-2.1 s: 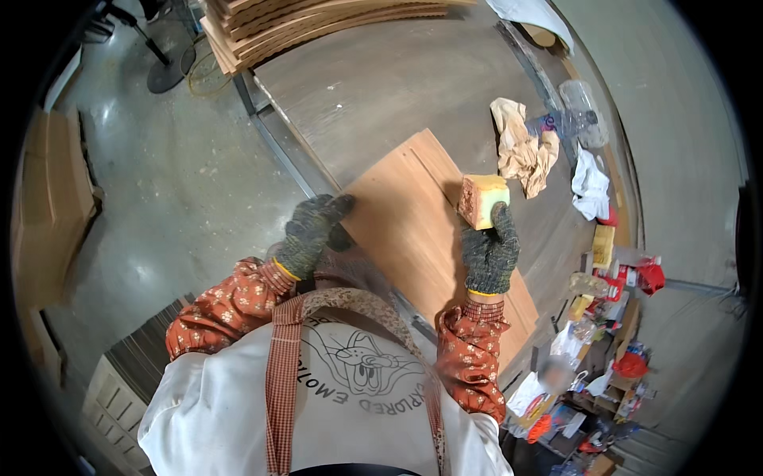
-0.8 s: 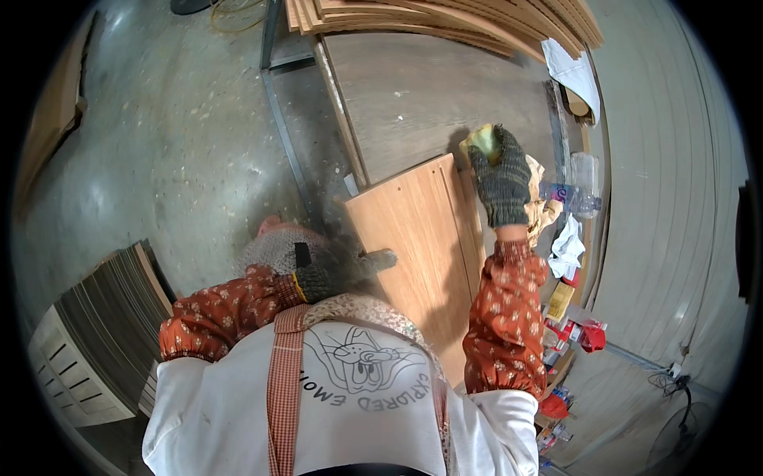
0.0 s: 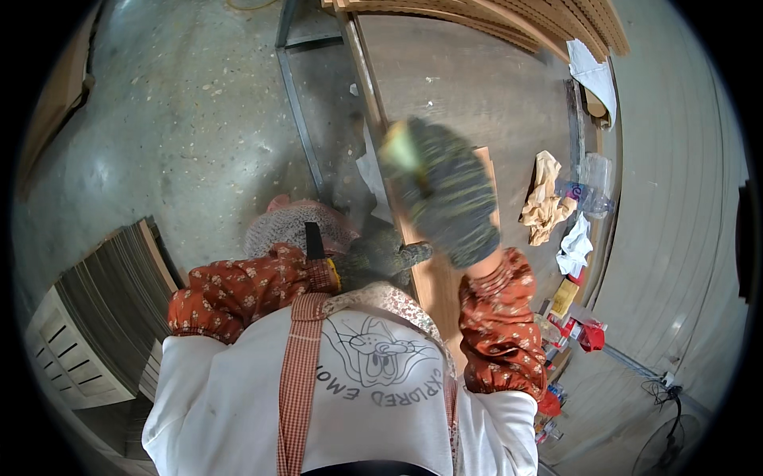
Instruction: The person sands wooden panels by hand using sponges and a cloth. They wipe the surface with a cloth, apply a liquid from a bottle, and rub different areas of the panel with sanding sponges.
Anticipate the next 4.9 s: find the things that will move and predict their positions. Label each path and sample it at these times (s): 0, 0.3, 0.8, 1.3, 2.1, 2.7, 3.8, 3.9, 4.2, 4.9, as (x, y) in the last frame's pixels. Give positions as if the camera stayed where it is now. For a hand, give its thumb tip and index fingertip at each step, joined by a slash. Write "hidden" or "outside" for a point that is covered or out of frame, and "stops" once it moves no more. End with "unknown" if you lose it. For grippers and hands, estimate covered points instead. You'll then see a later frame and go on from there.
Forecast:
grooved light wooden panel: (444, 280) (468, 249) (445, 249) (438, 265) stops
yellow-green sanding sponge: (399, 148) (371, 159) (477, 294) (447, 361) (419, 284) (425, 330) (429, 362) (432, 373) (431, 388) (481, 378)
left hand: (414, 257)/(397, 250) (423, 273)/(415, 273) (411, 296)/(405, 291) (473, 192)/(472, 182) (483, 225)/(500, 210) (477, 237)/(494, 226) (481, 303)/(496, 284) (481, 303)/(497, 285) (480, 301)/(497, 281) (466, 315)/(491, 298)
right hand: (408, 169)/(416, 124) (374, 185)/(384, 138) (455, 297)/(503, 293) (439, 358)/(461, 373) (405, 259)/(434, 290) (412, 326)/(437, 340) (413, 355)/(440, 372) (419, 367)/(441, 384) (423, 388)/(433, 404) (477, 380)/(486, 385)

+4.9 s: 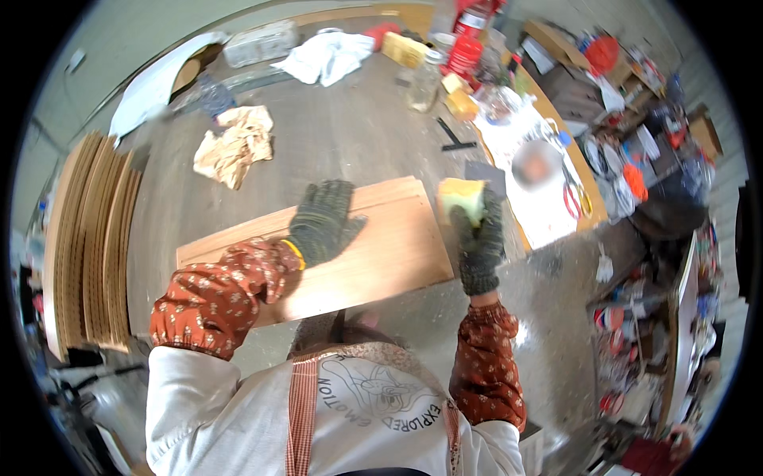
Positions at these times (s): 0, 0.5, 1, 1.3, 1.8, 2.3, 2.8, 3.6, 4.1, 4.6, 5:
grooved light wooden panel: (320, 252) (320, 252) (331, 259) (342, 232) (352, 232) (359, 226) (356, 224) (357, 244) (353, 244) (349, 248) (345, 244)
yellow-green sanding sponge: (461, 200) (395, 168) (443, 228) (457, 238) (420, 342) (416, 355) (375, 361) (421, 348) (464, 318) (457, 318) (474, 298)
left hand: (365, 222)/(352, 187) (374, 305)/(358, 285) (395, 305)/(384, 299) (376, 301)/(363, 279) (368, 301)/(362, 284) (366, 295)/(363, 282) (364, 295)/(356, 274) (354, 309)/(349, 287) (334, 323)/(340, 298) (333, 314)/(327, 297) (352, 367)/(358, 345)
right hand: (456, 211)/(483, 188) (397, 168)/(401, 146) (445, 236)/(449, 204) (461, 253)/(472, 221) (414, 359)/(425, 328) (413, 377)/(413, 354) (390, 393)/(375, 378) (434, 353)/(442, 333) (463, 328)/(480, 304) (449, 333)/(462, 306) (471, 313)/(481, 288)

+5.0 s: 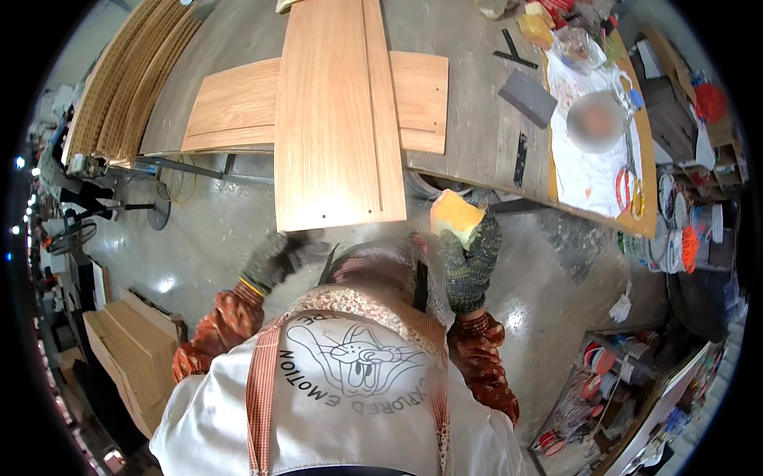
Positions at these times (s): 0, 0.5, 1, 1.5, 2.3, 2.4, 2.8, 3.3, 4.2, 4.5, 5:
grooved light wooden panel: (337, 101) (314, 122) (324, 114) (325, 105) (308, 107) (301, 108) (299, 109) (321, 105) (334, 106) (332, 106) (320, 108)
yellow-green sanding sponge: (457, 215) (456, 165) (407, 155) (291, 172) (219, 224) (227, 214) (235, 221) (227, 208) (419, 145) (318, 158) (411, 161)
left hand: (288, 229)/(314, 215) (251, 235)/(258, 228) (218, 192)/(216, 169) (224, 137)/(236, 150) (234, 139)/(242, 155) (232, 138)/(238, 160) (234, 138)/(242, 160) (228, 145)/(241, 147) (234, 173)/(246, 138) (217, 168)/(233, 136) (200, 161)/(215, 127)
right hand: (445, 231)/(471, 208) (446, 190)/(467, 150) (397, 182)/(413, 140) (284, 196)/(276, 166) (230, 241)/(211, 215) (234, 236)/(215, 211) (237, 247)/(223, 219) (234, 227)/(215, 198) (404, 156)/(428, 129) (321, 175)/(333, 140) (394, 178)/(424, 152)

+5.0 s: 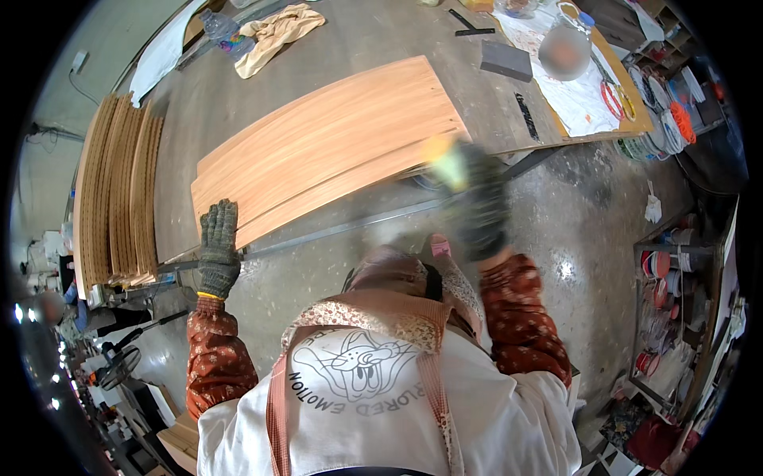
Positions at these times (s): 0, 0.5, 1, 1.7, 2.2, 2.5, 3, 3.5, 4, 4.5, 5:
yellow-green sanding sponge: (444, 157) (487, 161) (505, 168) (449, 136) (472, 88) (518, 51) (519, 46) stops
thin putty scraper: hidden hidden hidden hidden hidden hidden hidden hidden hidden (585, 9) (455, 141)
left hand: (229, 245)/(232, 206) (233, 245)/(227, 195) (365, 186)/(394, 145) (382, 193)/(399, 143) (378, 165)/(360, 129) (354, 161)/(335, 131) (342, 163)/(327, 135) (342, 167)/(327, 138) (333, 172)/(318, 143) (337, 158)/(322, 131) (343, 157)/(324, 132)
right hand: (436, 178)/(456, 142) (481, 172)/(512, 151) (496, 180)/(522, 158) (468, 135)/(442, 116) (490, 100)/(466, 72) (527, 62)/(517, 31) (510, 46)/(506, 21) outside (582, 25)/(587, 30) (612, 23)/(600, 20) (494, 137)/(485, 132)

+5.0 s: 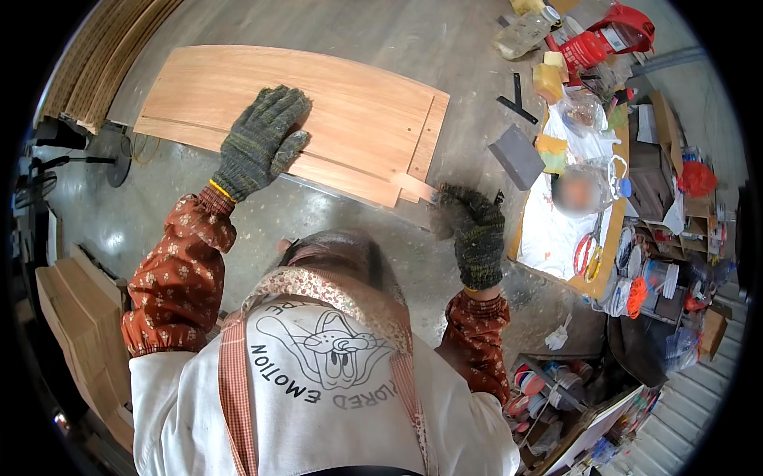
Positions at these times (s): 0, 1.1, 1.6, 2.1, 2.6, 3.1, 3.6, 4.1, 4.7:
thin putty scraper: (417, 187) (423, 198) (416, 195) (408, 202) (416, 198) (415, 199) (419, 197) (475, 202) (579, 272)
left hand: (304, 136)/(304, 101) (301, 136)/(304, 102) (300, 135)/(305, 100) (299, 135)/(303, 100) (301, 137)/(307, 102) (304, 136)/(310, 102) (302, 137)/(306, 100) (334, 129)/(346, 91) (597, 183)/(608, 163)
right hand: (453, 210)/(450, 198) (444, 213)/(440, 208) (440, 224)/(438, 206) (431, 238)/(430, 211) (439, 229)/(438, 207) (432, 237)/(422, 213) (435, 221)/(428, 209) (481, 227)/(478, 216) (575, 285)/(567, 284)

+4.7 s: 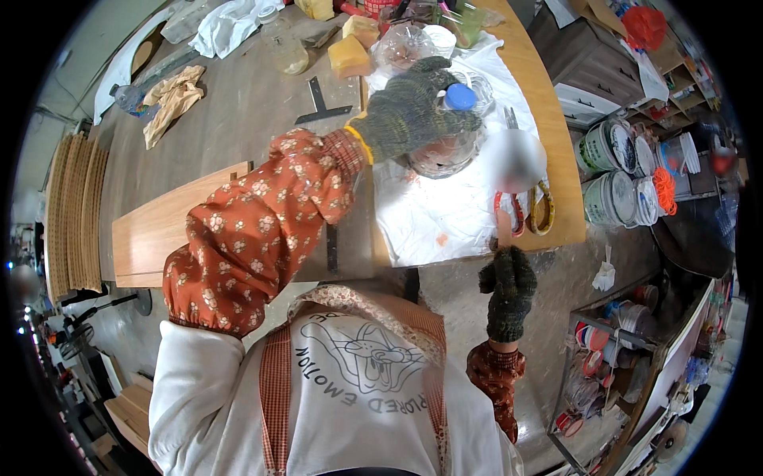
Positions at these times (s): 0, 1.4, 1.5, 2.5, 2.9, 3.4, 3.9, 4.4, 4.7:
thin putty scraper: (504, 232) (455, 154) (439, 156) (450, 158) (416, 177) (270, 249) (263, 250) (262, 253) (257, 255)
clear plastic bottle with blue cap: (444, 133) (431, 50) (445, 59) (475, 90) stops
left hand: (456, 115)/(457, 81) (462, 12)/outside (463, 13)/outside (225, 111)/(220, 85) (183, 238)/(169, 221) (192, 239)/(176, 223) stops
right hand: (504, 252)/(495, 255) (475, 168)/(476, 164) (467, 173)/(468, 167) (461, 167)/(464, 160) (423, 186)/(416, 197) (297, 271)/(286, 254) (288, 263)/(273, 254) (287, 265)/(272, 257) (282, 267)/(269, 258)

